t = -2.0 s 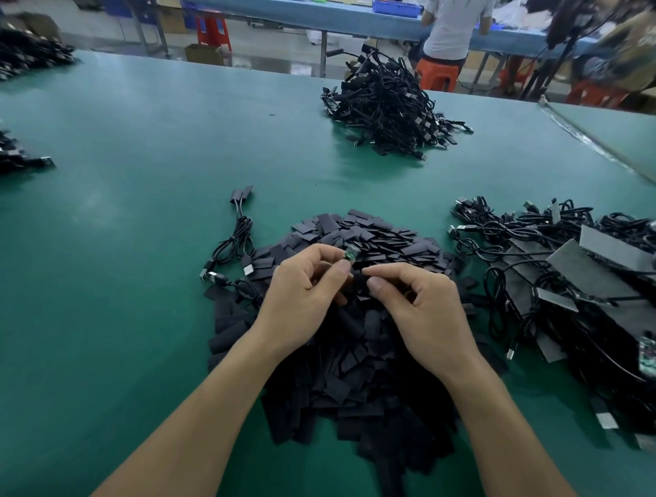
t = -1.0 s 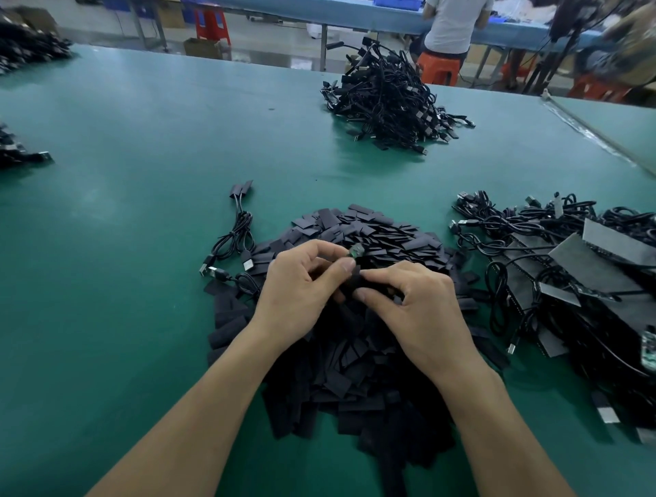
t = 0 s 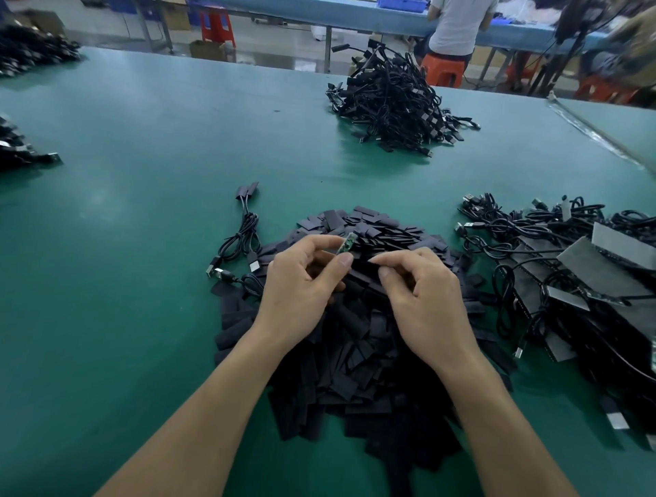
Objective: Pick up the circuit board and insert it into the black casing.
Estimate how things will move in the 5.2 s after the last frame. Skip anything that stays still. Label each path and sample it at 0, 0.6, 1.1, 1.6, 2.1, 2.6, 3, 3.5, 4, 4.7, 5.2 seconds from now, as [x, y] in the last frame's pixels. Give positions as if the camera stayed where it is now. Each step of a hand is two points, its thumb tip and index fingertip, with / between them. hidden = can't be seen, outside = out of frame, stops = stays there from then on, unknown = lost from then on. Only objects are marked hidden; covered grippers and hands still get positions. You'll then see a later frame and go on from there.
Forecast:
small green circuit board with black USB cable: [346, 244] [357, 252] [370, 269] [373, 277] [373, 284] [370, 279] [373, 280] [370, 285] [364, 285] [363, 289] [359, 292]
black sleeve casing: [367, 268] [373, 284] [397, 275] [397, 284] [397, 290] [397, 284] [398, 282] [391, 289] [388, 287] [388, 290] [382, 294]
left hand: [347, 252]/[346, 240] [359, 266]/[361, 257] [361, 273]/[364, 263] [359, 277]/[366, 264] [360, 282]/[367, 267] [358, 277]/[366, 267] [359, 277]/[368, 270] [362, 284]/[370, 273] [354, 282]/[362, 267] [351, 288]/[360, 273] [350, 295]/[362, 279]
right hand: [380, 269]/[365, 259] [355, 297]/[357, 267] [385, 286]/[398, 259] [381, 295]/[389, 271] [382, 300]/[387, 278] [382, 295]/[385, 269] [382, 292]/[385, 265] [373, 298]/[378, 278] [377, 297]/[381, 265] [375, 300]/[380, 276] [366, 304]/[370, 280]

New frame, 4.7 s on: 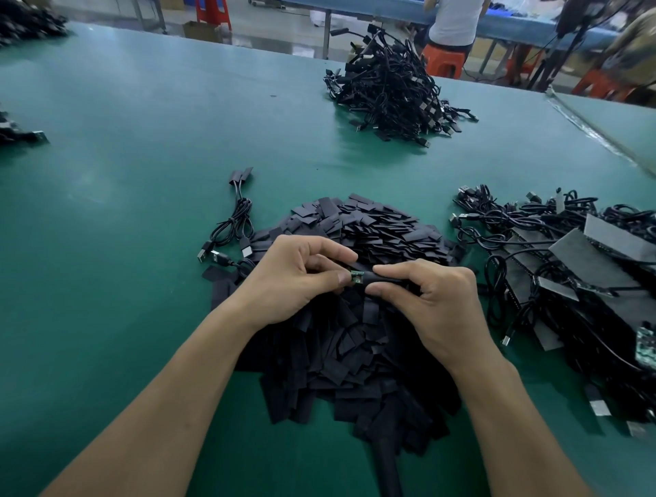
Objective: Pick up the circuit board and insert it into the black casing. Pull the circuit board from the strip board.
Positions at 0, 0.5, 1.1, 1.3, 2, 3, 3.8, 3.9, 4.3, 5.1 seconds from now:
small green circuit board with black USB cable: [357, 277] [352, 279] [349, 284] [350, 278] [355, 269] [215, 212] stops
black sleeve casing: [381, 279] [375, 283] [373, 285] [370, 273] [371, 264] [181, 175] stops
circuit board strip with black cables: hidden hidden hidden hidden hidden hidden [639, 153] outside [590, 10] [417, 236]
left hand: [344, 276]/[354, 261] [343, 283]/[355, 266] [344, 286]/[355, 273] [344, 280]/[352, 266] [353, 272]/[358, 260] [297, 205]/[295, 197] [338, 257]/[330, 239] [338, 257]/[330, 239] [338, 257]/[332, 241] [416, 243]/[402, 227]
right hand: [368, 288]/[374, 264] [359, 292]/[363, 268] [357, 294]/[361, 269] [363, 279]/[378, 244] [380, 261]/[386, 258] [399, 270]/[395, 274] [655, 141]/[648, 132] outside outside [405, 239]/[392, 230]

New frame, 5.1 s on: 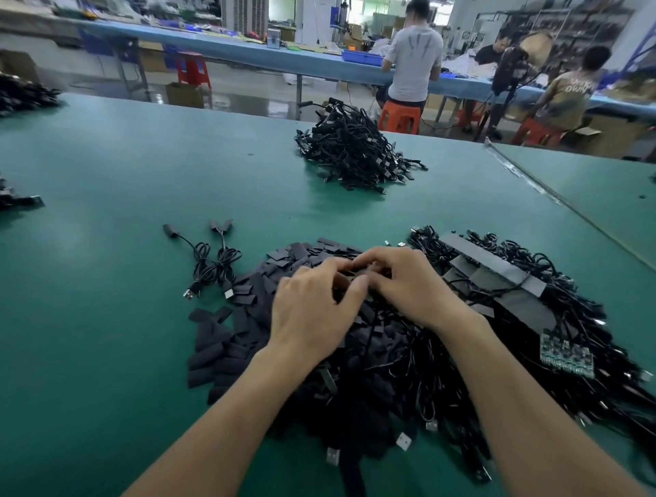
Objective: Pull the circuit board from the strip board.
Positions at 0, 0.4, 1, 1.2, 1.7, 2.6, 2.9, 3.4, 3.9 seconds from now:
circuit board strip with black cables: [367, 273] [397, 294] [399, 275] [399, 264] [379, 253] [362, 255] [345, 261] [358, 237] [395, 257]
circuit board strip with black cables: [492, 263] [492, 263] hidden hidden hidden [427, 274] [430, 280] [448, 219] [493, 156]
left hand: [363, 278]/[355, 265] [387, 293]/[386, 292] [368, 273]/[372, 277] [366, 262]/[372, 265] [349, 257]/[346, 266] [335, 261]/[338, 269] [321, 266]/[320, 266] [339, 258]/[341, 260] [362, 266]/[367, 273]
right hand: [359, 275]/[348, 268] [414, 254]/[399, 244] [482, 237]/[474, 228] [478, 232]/[464, 228] [488, 218]/[492, 218] [409, 276]/[415, 299] [443, 303]/[443, 264] [453, 213]/[466, 211] [523, 156]/[528, 164]

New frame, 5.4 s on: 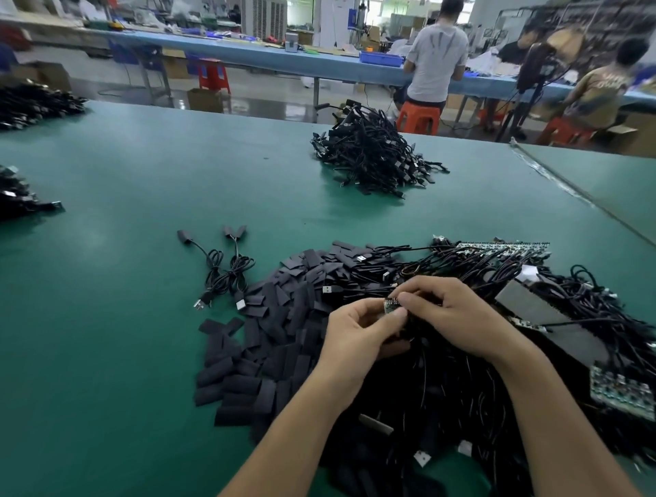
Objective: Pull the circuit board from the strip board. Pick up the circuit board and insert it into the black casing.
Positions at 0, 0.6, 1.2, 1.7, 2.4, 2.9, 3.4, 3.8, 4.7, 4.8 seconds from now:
circuit board strip with black cables: [410, 310] [425, 322] [427, 319] [423, 323] [428, 329] [429, 331] [429, 334] [437, 335] [453, 338] [453, 338]
small green circuit board with black USB cable: hidden hidden hidden hidden [399, 316] [400, 313] [332, 258] [319, 288] [328, 294] [329, 293]
left hand: [405, 312]/[408, 308] [393, 306]/[405, 313] [391, 302]/[399, 311] [400, 307]/[402, 314] [407, 319]/[400, 314] [403, 316]/[402, 314] [329, 257]/[334, 262] [313, 297]/[316, 284] [323, 305]/[321, 296] [327, 305]/[325, 294]
right hand: [395, 297]/[388, 301] [380, 274]/[377, 262] [405, 310]/[398, 301] [395, 300]/[393, 314] [401, 309]/[399, 317] [406, 310]/[401, 320] [393, 311]/[403, 317] [365, 326]/[384, 327] [344, 306]/[337, 300] [340, 311]/[329, 301]

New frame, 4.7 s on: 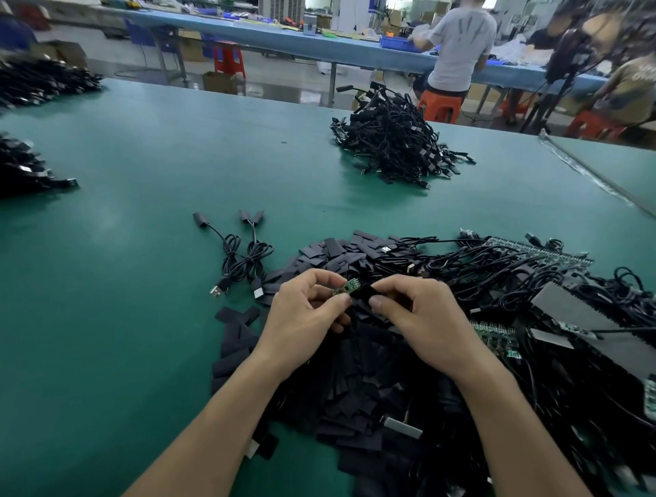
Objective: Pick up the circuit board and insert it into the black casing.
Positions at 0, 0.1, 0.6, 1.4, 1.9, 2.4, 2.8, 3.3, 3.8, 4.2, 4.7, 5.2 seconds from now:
small green circuit board with black USB cable: [352, 286] [353, 284] [347, 282] [356, 297] [358, 303] [360, 305] [360, 310] [358, 313] [357, 315] stops
black sleeve casing: [369, 293] [365, 300] [374, 305] [386, 301] [384, 306] [387, 307] [381, 313] [384, 314] stops
left hand: [346, 297]/[345, 288] [351, 297]/[349, 286] [350, 297]/[348, 285] [342, 297]/[349, 295] [346, 300]/[355, 297] [347, 303]/[357, 301] [353, 306]/[362, 300] [352, 315]/[350, 303] [349, 316]/[352, 300] [348, 319]/[350, 300] [349, 319]/[347, 295] [350, 321]/[345, 294]
right hand: [369, 299]/[362, 293] [365, 305]/[354, 293] [361, 312]/[362, 287] [378, 308]/[378, 292] [374, 314]/[373, 291] [375, 315]/[374, 291] [366, 322]/[363, 299] [371, 324]/[368, 298] [368, 322]/[368, 294] [367, 325]/[368, 303] [365, 325]/[364, 306] [366, 323]/[363, 302]

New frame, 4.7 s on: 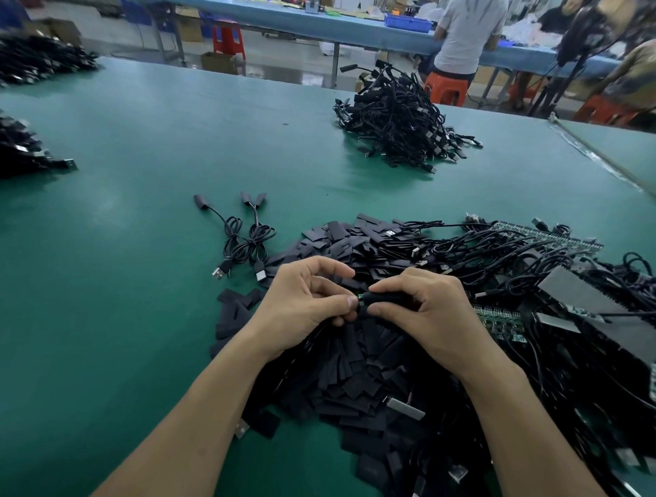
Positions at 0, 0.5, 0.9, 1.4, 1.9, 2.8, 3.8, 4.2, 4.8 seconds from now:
circuit board strip with black cables: [498, 324] [498, 324] [498, 324] [498, 324] [498, 324] [498, 324] [443, 308] [452, 278] [477, 282]
small green circuit board with black USB cable: [361, 299] [361, 300] [362, 301] [363, 302] [361, 304] [352, 296] [257, 259] [254, 245] [254, 245]
black sleeve casing: [385, 299] [386, 300] [386, 300] [386, 302] [383, 304] [365, 284] [287, 221] [257, 197] [257, 197]
small green circuit board with black USB cable: hidden hidden hidden hidden hidden hidden hidden [433, 268] [415, 252]
left hand: [353, 301]/[351, 278] [354, 304]/[349, 277] [354, 304]/[345, 281] [357, 305]/[344, 285] [355, 308]/[349, 289] [348, 295]/[342, 282] [269, 203]/[275, 192] [435, 301]/[432, 273] [424, 264]/[431, 279]
right hand: [368, 308]/[368, 289] [371, 306]/[367, 284] [370, 304]/[366, 290] [369, 305]/[366, 289] [365, 309]/[360, 297] [372, 295]/[376, 270] [396, 309]/[410, 307] [415, 267]/[430, 259] [455, 255]/[495, 295]

